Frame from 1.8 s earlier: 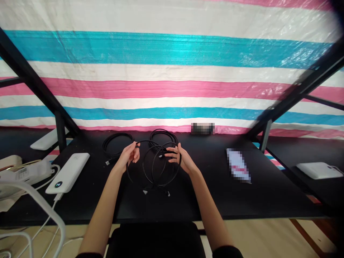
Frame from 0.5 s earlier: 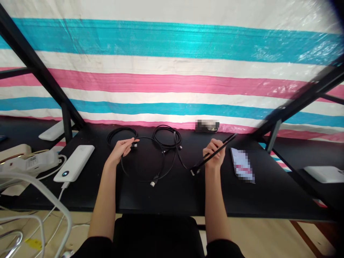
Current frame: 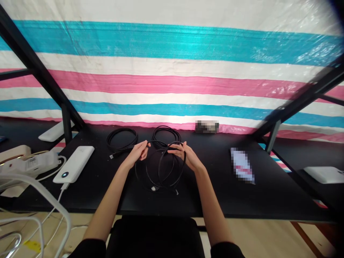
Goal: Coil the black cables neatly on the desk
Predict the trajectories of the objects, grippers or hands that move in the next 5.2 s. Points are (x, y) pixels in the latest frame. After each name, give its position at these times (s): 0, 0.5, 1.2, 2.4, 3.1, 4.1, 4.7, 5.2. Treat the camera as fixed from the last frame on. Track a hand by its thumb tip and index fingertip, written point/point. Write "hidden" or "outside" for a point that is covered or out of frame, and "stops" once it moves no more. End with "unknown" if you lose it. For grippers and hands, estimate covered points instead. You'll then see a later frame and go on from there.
black cable: (162, 166) (165, 165) (165, 165) (170, 151) (175, 144) (166, 164) (167, 165) (163, 176)
left hand: (149, 141)/(150, 147) (148, 140)/(150, 145) (162, 154)/(164, 144) (149, 139)/(162, 146) (164, 150)/(167, 150) (158, 145)/(157, 154) (160, 145)/(158, 153) (161, 149)/(163, 155)
right hand: (184, 141)/(171, 146) (181, 142)/(174, 148) (179, 141)/(176, 145) (189, 140)/(184, 140) (193, 137)/(186, 136) (174, 145)/(170, 142) (173, 147)/(170, 151) (165, 153)/(163, 156)

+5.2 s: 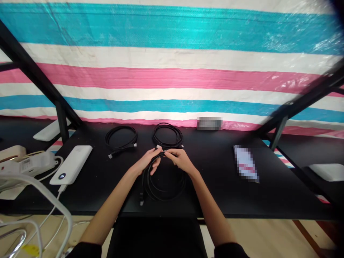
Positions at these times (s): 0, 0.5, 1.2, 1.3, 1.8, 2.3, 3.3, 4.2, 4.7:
black cable: (165, 176) (159, 155) (159, 146) (160, 145) (165, 146) (164, 144) (173, 141) (164, 149) (164, 151)
left hand: (163, 148)/(165, 154) (150, 140)/(148, 140) (145, 140)/(148, 137) (147, 141)/(154, 138) (160, 147)/(167, 154) (161, 150)/(165, 150) (177, 168)/(178, 155) (152, 140)/(154, 143) (144, 137)/(153, 146)
right hand: (167, 153)/(164, 156) (167, 151)/(167, 144) (165, 150)/(164, 158) (167, 148)/(168, 158) (175, 143)/(176, 156) (171, 146)/(172, 157) (191, 138)/(184, 140) (175, 143)/(174, 139) (177, 142)/(173, 141)

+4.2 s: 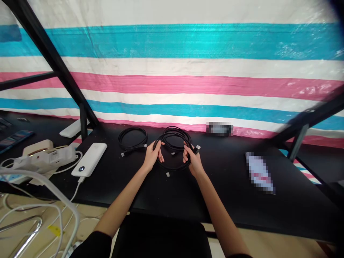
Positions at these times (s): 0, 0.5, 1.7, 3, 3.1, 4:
black cable: (174, 150) (173, 152) (182, 141) (178, 136) stops
left hand: (162, 141)/(164, 144) (154, 138)/(163, 147) (177, 154)/(177, 155) (171, 140)/(167, 138) (170, 140)/(167, 139) (149, 136)/(146, 130)
right hand: (184, 146)/(183, 142) (186, 144)/(182, 143) (197, 141)/(189, 150) (184, 138)/(187, 146) (184, 138)/(186, 146) (196, 141)/(201, 136)

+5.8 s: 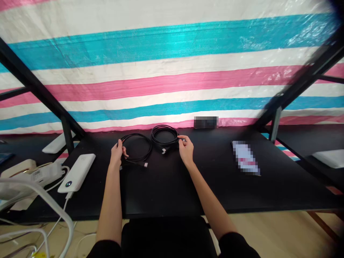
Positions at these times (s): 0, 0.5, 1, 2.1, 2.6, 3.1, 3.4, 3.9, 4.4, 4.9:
black cable: (136, 148) (137, 147) (135, 144) (154, 144) (152, 144) (147, 144) (141, 146) (143, 147) (147, 144) (143, 146)
left hand: (122, 139)/(124, 145) (115, 134)/(121, 146) (111, 136)/(121, 138) (135, 137)/(140, 140) (132, 136)/(137, 141) (116, 135)/(118, 150) (95, 141)/(104, 155) (96, 141)/(101, 152) (111, 137)/(120, 131) (89, 148)/(88, 144)
right hand: (181, 140)/(178, 138) (171, 142)/(168, 143) (166, 142)/(158, 147) (172, 139)/(166, 138) (170, 139)/(167, 140) (171, 138)/(167, 140) (179, 135)/(177, 141) (182, 134)/(179, 134) (180, 141)/(179, 134) (192, 138)/(192, 137)

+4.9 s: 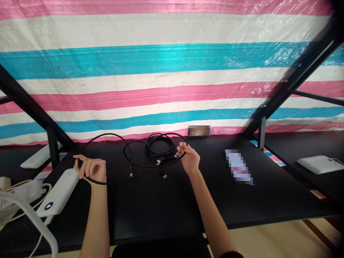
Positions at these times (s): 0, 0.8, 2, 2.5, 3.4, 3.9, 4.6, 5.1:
black cable: (135, 158) (137, 166) (145, 173) (145, 173) (139, 163) (140, 164) (149, 167) (149, 165)
left hand: (76, 163)/(74, 158) (73, 160)/(77, 173) (124, 152)/(121, 149) (138, 174)/(146, 163) (89, 149)/(99, 164) (81, 154)/(92, 170) (140, 155)/(136, 153) (149, 162)/(143, 171)
right hand: (186, 149)/(186, 148) (188, 145)/(194, 155) (187, 147)/(190, 156) (186, 147)/(190, 155) (193, 146)/(195, 155) (197, 146)/(198, 156) (195, 145)/(197, 153) (191, 145)/(195, 152)

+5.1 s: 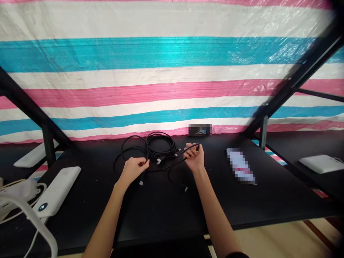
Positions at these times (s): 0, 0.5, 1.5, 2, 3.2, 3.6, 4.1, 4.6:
left hand: (149, 161)/(143, 170) (124, 146)/(127, 154) (128, 148)/(127, 153) (130, 150)/(130, 152) (129, 146)/(132, 152) (127, 147)/(128, 151) (126, 148)/(125, 153) (148, 183)/(145, 175)

